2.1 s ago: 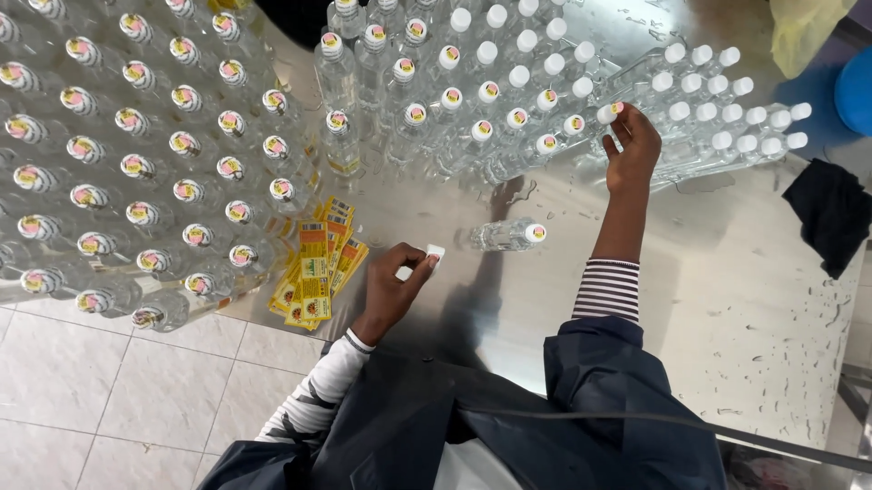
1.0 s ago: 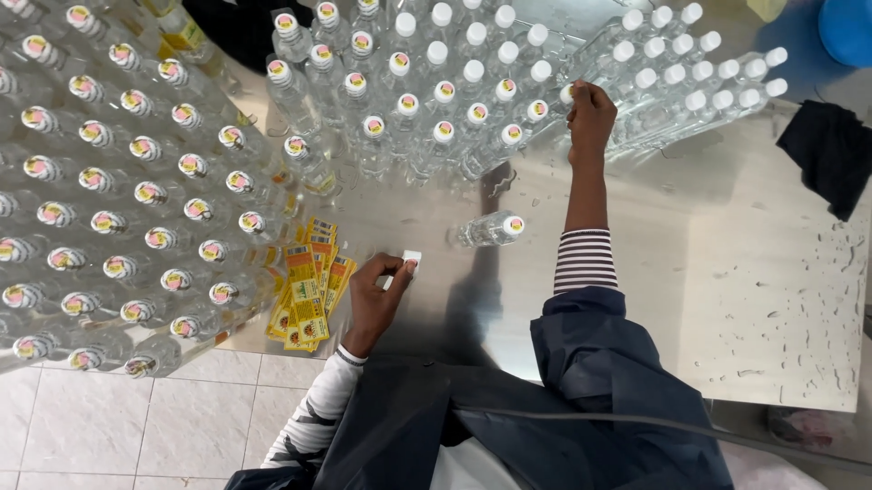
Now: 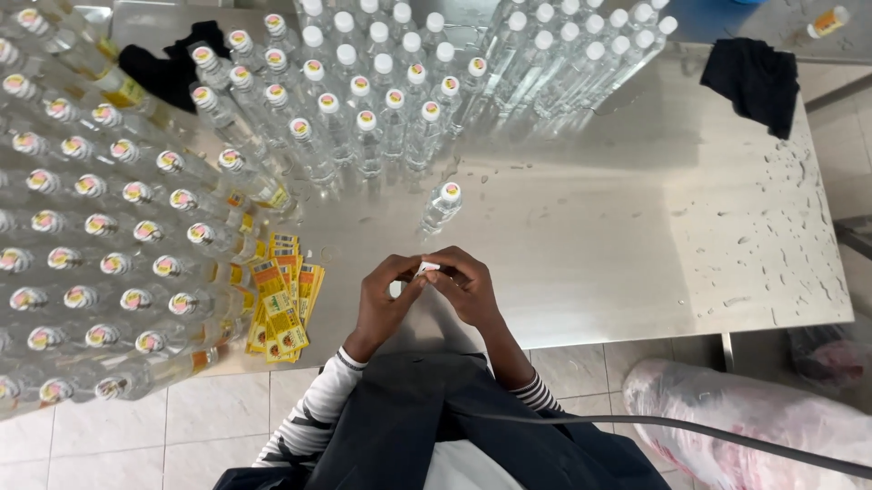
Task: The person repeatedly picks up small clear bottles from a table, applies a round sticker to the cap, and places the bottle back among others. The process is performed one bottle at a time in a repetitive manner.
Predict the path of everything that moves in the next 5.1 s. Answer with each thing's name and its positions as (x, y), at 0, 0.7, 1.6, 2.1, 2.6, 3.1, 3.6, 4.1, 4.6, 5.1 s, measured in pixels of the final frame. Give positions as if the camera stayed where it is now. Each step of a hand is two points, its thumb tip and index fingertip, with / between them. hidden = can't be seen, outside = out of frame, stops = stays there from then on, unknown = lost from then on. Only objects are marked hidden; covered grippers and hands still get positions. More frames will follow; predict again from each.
white sticker backing strip: (428, 268) (387, 255) (381, 244) (341, 247) (344, 245) (346, 241) (358, 246) (356, 258) stops
round colorful sticker: hidden hidden hidden (389, 51) (390, 57) (397, 60) (367, 68) stops
left hand: (426, 277)/(424, 257) (391, 261)/(385, 257) (381, 250)/(377, 256) (343, 253)/(342, 267) (346, 249)/(344, 263) (348, 245)/(346, 255) (363, 250)/(360, 258) (356, 263)/(349, 248) (359, 261)/(356, 253) (361, 260)/(355, 256)
right hand: (429, 274)/(424, 257) (394, 255)/(391, 245) (396, 195)/(400, 194) (407, 39)/(398, 50) (408, 45)/(398, 54) (404, 47)/(407, 60) (362, 251)/(351, 236) (363, 251)/(357, 237) (357, 256)/(353, 249) (358, 256)/(355, 250)

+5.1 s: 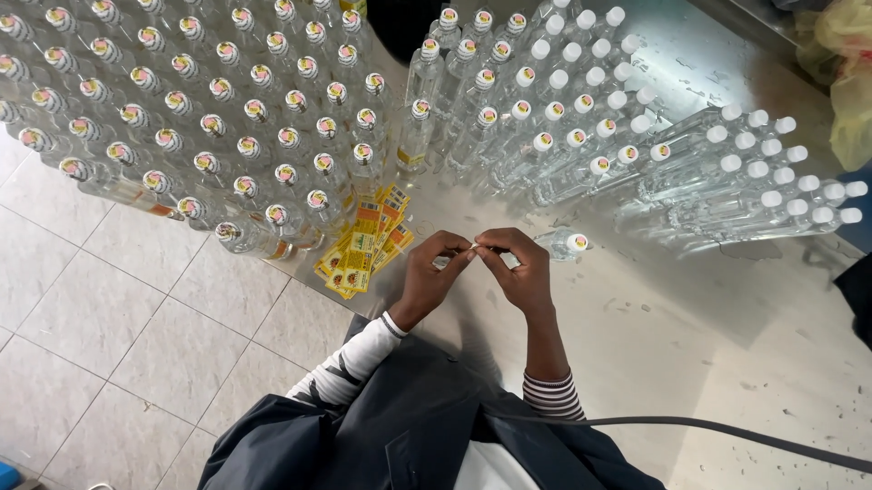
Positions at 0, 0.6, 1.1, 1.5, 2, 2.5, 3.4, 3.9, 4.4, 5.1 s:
white sticker backing strip: (473, 246) (460, 247) (441, 230) (441, 232) (460, 225) (475, 233) (296, 339) (359, 272) (422, 274) (441, 236)
left hand: (473, 252)/(469, 246) (461, 248)/(452, 256) (441, 231)/(435, 239) (442, 233)/(434, 240) (460, 224)/(450, 230) (470, 237)/(475, 221) (285, 362)/(284, 348) (348, 278)/(354, 273) (415, 267)/(419, 277) (438, 229)/(440, 239)
right hand: (479, 248)/(480, 242) (584, 73)/(575, 74) (587, 77)/(573, 79) (583, 78)/(573, 78) (529, 139)/(528, 131) (479, 235)/(479, 218) (302, 327)/(299, 320) (424, 222)/(435, 204) (603, 39)/(590, 44) (591, 55)/(578, 57)

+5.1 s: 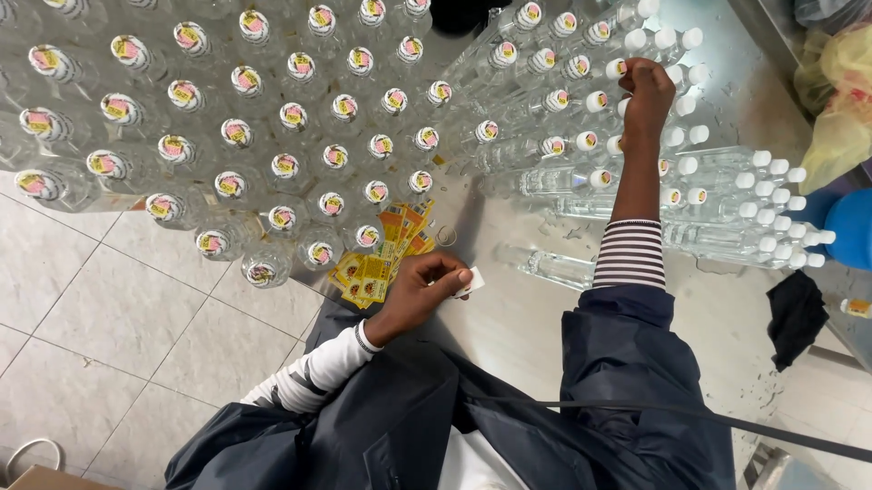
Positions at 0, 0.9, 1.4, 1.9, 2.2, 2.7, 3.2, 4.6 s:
white sticker backing strip: (470, 280) (478, 244) (526, 264) (526, 259) (518, 262) (503, 248) (501, 250) (527, 253)
left hand: (468, 274)/(467, 280) (473, 242)/(469, 239) (518, 273)/(520, 258) (524, 263)/(511, 266) (517, 265)/(504, 270) (503, 251)/(491, 256) (502, 253)/(491, 258) (526, 259)/(516, 261)
right hand: (638, 70)/(624, 67) (504, 254)/(519, 213) (529, 265)/(537, 252) (584, 213)/(585, 212) (685, 103)/(667, 105) (679, 95)/(657, 105) (655, 90)/(653, 118) (633, 113)/(629, 112)

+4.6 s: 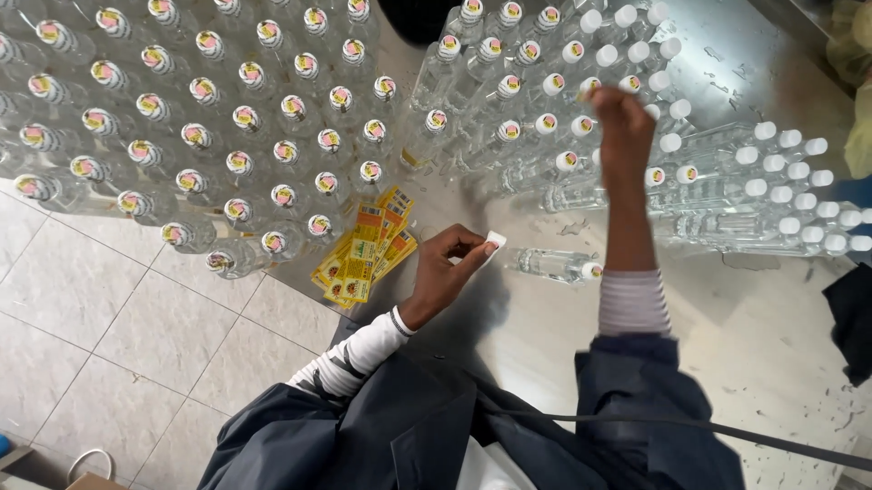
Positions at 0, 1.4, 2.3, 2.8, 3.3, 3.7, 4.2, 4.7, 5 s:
white sticker backing strip: (495, 241) (470, 233) (470, 230) (474, 226) (492, 243) (503, 258) (516, 274) (512, 264) (514, 262)
round colorful sticker: (587, 93) (608, 58) stops
left hand: (492, 246)/(485, 250) (470, 237)/(463, 243) (470, 235)/(463, 241) (472, 231)/(467, 236) (489, 244)/(483, 243) (499, 268)/(495, 258) (512, 279)/(504, 284) (509, 268)/(502, 279) (510, 267)/(504, 278)
right hand: (595, 94)/(592, 95) (630, 51)/(616, 58) (632, 49)/(619, 54) (628, 53)/(614, 57) (492, 256)/(494, 234) (511, 257)/(514, 246) (687, 189)/(679, 183) (692, 139)/(674, 141) (692, 139)/(676, 137)

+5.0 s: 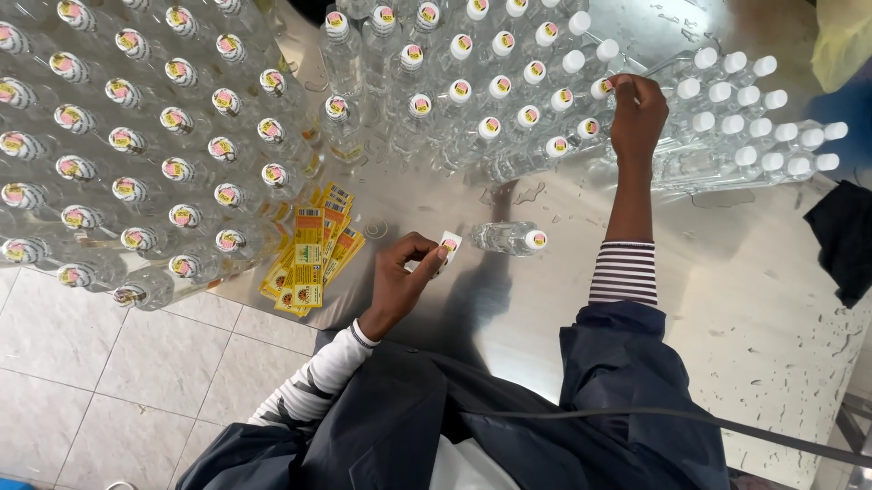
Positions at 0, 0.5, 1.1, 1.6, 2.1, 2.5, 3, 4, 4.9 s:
white sticker backing strip: (448, 244) (445, 246) (436, 256) (426, 259) (427, 245) (420, 241) (413, 238) (429, 262) (499, 319)
left hand: (444, 250)/(441, 262) (439, 253)/(435, 267) (432, 268)/(423, 252) (418, 264)/(416, 256) (423, 242)/(423, 245) (416, 238)/(417, 245) (409, 237)/(411, 242) (426, 262)/(423, 265) (499, 325)/(494, 322)
right hand: (626, 80)/(610, 81) (612, 76)/(605, 88) (441, 261)/(441, 243) (425, 262)/(427, 248) (532, 142)/(527, 147) (610, 41)/(591, 61) (598, 52)/(584, 57) (436, 268)/(436, 247) (508, 316)/(507, 306)

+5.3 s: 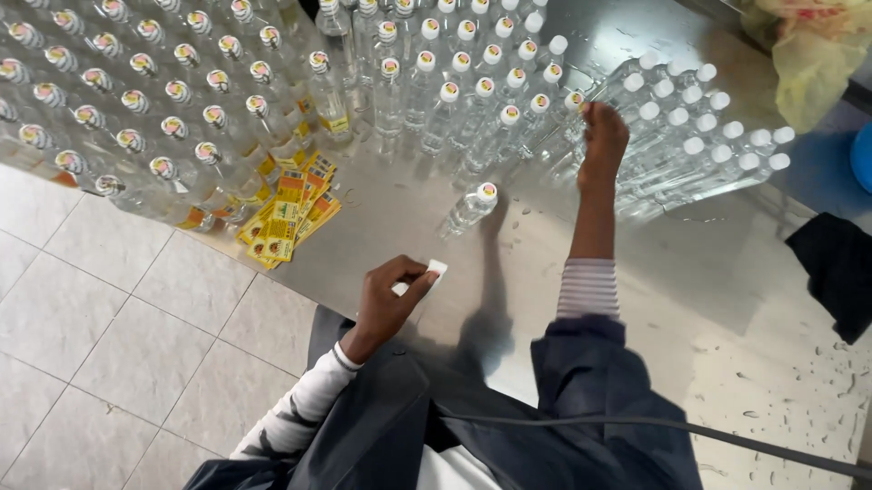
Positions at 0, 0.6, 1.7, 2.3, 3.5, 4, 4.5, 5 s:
white sticker backing strip: (436, 268) (408, 248) (400, 203) (399, 204) (355, 220) (347, 219) stops
left hand: (435, 274)/(429, 277) (407, 253)/(402, 260) (399, 207)/(393, 216) (403, 212)/(401, 191) (359, 214)/(349, 227) (351, 215)/(342, 227) stops
right hand: (590, 109)/(582, 108) (585, 31)/(568, 46) (543, 59)/(542, 70) (410, 207)/(409, 194) (567, 9)/(550, 29) (565, 17)/(555, 15) (563, 8)/(548, 28) (549, 29)/(551, 31)

